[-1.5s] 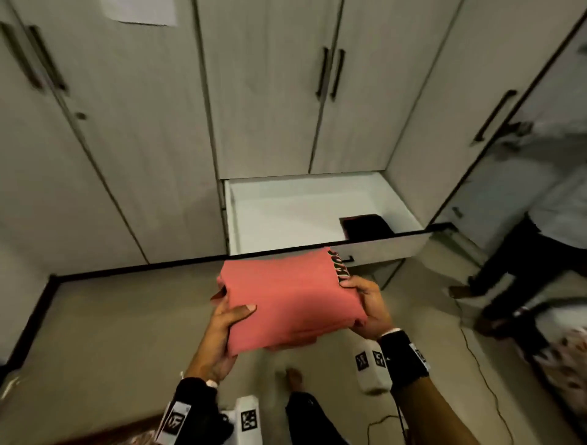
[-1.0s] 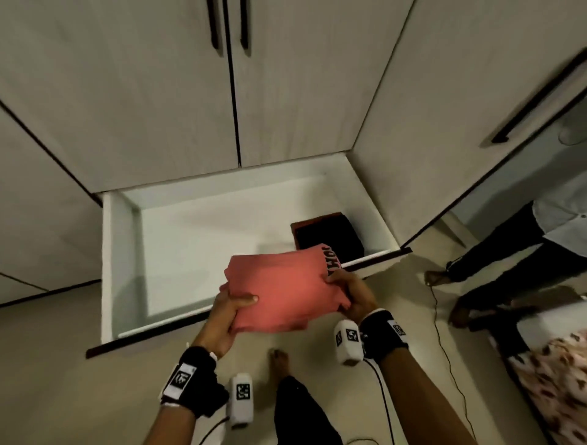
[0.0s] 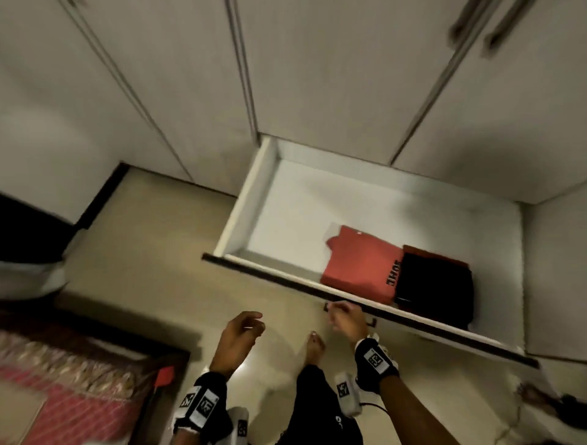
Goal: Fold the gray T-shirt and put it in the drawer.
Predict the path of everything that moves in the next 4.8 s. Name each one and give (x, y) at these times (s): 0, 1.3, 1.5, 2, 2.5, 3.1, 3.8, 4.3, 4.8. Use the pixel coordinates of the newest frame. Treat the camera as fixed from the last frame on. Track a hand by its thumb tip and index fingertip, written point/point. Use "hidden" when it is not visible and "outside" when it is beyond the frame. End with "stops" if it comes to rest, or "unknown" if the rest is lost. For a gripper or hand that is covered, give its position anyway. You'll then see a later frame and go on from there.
left hand: (263, 331)/(262, 323) outside unknown
right hand: (330, 313)/(326, 317) outside outside outside unknown

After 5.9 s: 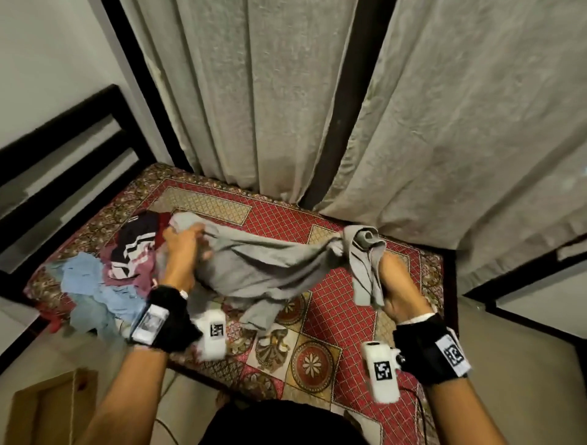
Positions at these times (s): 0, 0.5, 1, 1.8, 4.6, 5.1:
gray T-shirt: (271, 268) (327, 263) (309, 274) (277, 274) (311, 335) (312, 341)
left hand: (205, 222)/(196, 225) (286, 239)/(296, 238) (255, 213)/(248, 215) (176, 232)/(183, 243) unknown
right hand: (359, 247)/(346, 253) (337, 210)/(347, 243) (386, 250)/(385, 259) (378, 270)/(367, 261) (407, 315)/(409, 300) (387, 391)/(396, 417)

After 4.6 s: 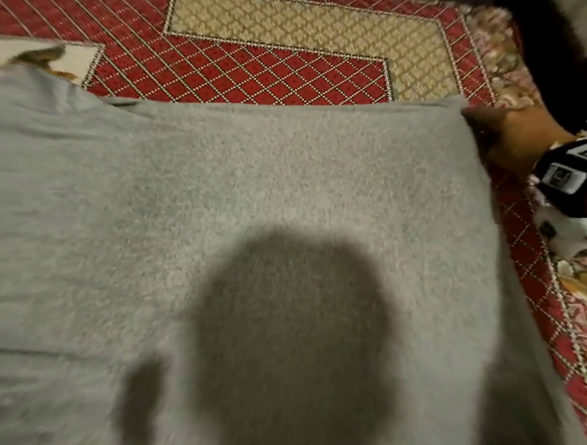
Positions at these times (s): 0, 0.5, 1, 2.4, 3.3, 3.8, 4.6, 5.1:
gray T-shirt: (248, 266) (194, 299) (176, 339) (228, 261) (227, 240) (213, 264) (172, 425) (181, 422)
right hand: (474, 145)/(468, 109) (540, 397)/outside outside (406, 173)/(398, 144) (453, 113)/(459, 104) (499, 132)/(499, 115) outside outside

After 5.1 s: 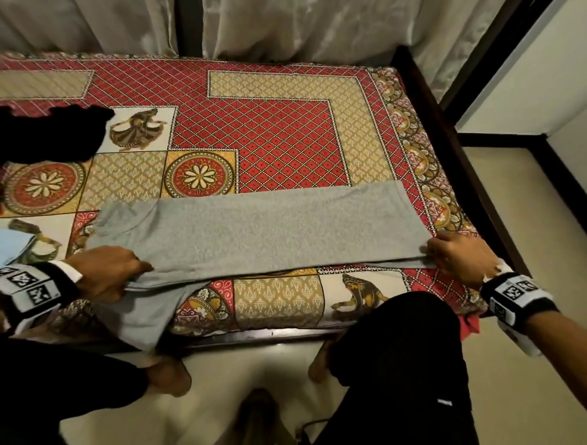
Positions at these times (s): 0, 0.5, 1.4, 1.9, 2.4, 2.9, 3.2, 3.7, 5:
gray T-shirt: (257, 237) (246, 238) (231, 236) (231, 240) (234, 240) (237, 239) (244, 237) (218, 242) (234, 243)
left hand: (120, 296)/(150, 277) (122, 300)/(108, 312) (147, 212)/(152, 196) (97, 291)/(91, 290) (89, 288)/(87, 295) (104, 289)/(103, 264) (130, 261)/(124, 237) (336, 279)/(343, 253) (390, 293)/(408, 284)
right hand: (427, 259)/(429, 249) (347, 246)/(352, 242) (110, 377)/(105, 321) (136, 324)/(144, 291) (136, 363)/(138, 321) (153, 314)/(175, 276) (172, 275)/(195, 245) (361, 184)/(366, 178) (374, 202)/(369, 180)

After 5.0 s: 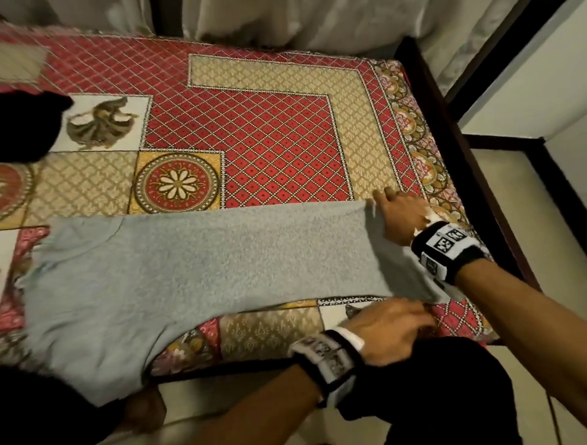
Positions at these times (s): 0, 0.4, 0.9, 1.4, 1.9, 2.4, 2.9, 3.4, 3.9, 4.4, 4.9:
gray T-shirt: (220, 263) (230, 269) (200, 292) (215, 300) (219, 284) (239, 265) (235, 265) (235, 271) (226, 286) (237, 281) (225, 287)
left hand: (403, 335)/(424, 324) (70, 355)/(65, 359) (45, 386)/(63, 372) (47, 409)/(68, 392) (39, 350)/(56, 337) (131, 289)/(128, 254) (87, 290)/(62, 262) (87, 360)/(75, 380) (65, 370)/(72, 373) (92, 376)/(110, 364) (47, 399)/(81, 370)
right hand: (381, 220)/(376, 194) (157, 350)/(180, 371) (108, 392)/(129, 383) (130, 374)/(133, 370) (129, 357)/(124, 351) (182, 269)/(189, 255) (177, 270)/(208, 247) (127, 344)/(163, 334) (124, 351)/(130, 356) (148, 364)/(144, 355) (131, 343)/(112, 347)

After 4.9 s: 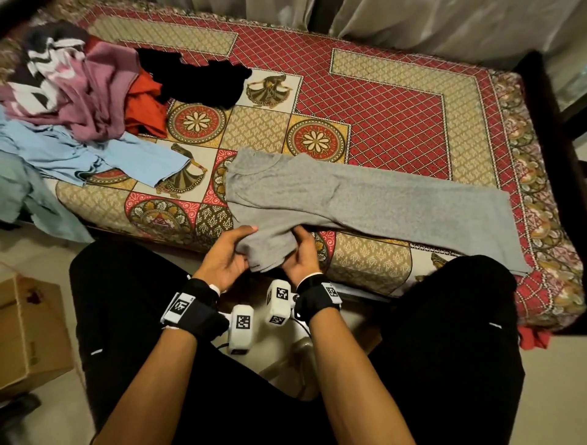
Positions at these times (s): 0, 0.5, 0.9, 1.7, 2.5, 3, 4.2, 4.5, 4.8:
gray T-shirt: (362, 202) (361, 196) (368, 194) (349, 202) (372, 202) (341, 187) (394, 219) (395, 195) (348, 194)
left hand: (259, 232)/(263, 231) (252, 227)/(255, 223) (285, 149)/(285, 149) (473, 264)/(478, 248) (531, 249)/(529, 247) (372, 224)/(367, 221) unknown
right hand: (291, 226)/(279, 225) (315, 241)/(322, 248) (344, 179)/(338, 183) (486, 179)/(490, 179) (506, 176)/(513, 177) (368, 145)/(372, 148) (498, 180)/(509, 183) (485, 141)/(494, 140) (331, 135)/(338, 135)

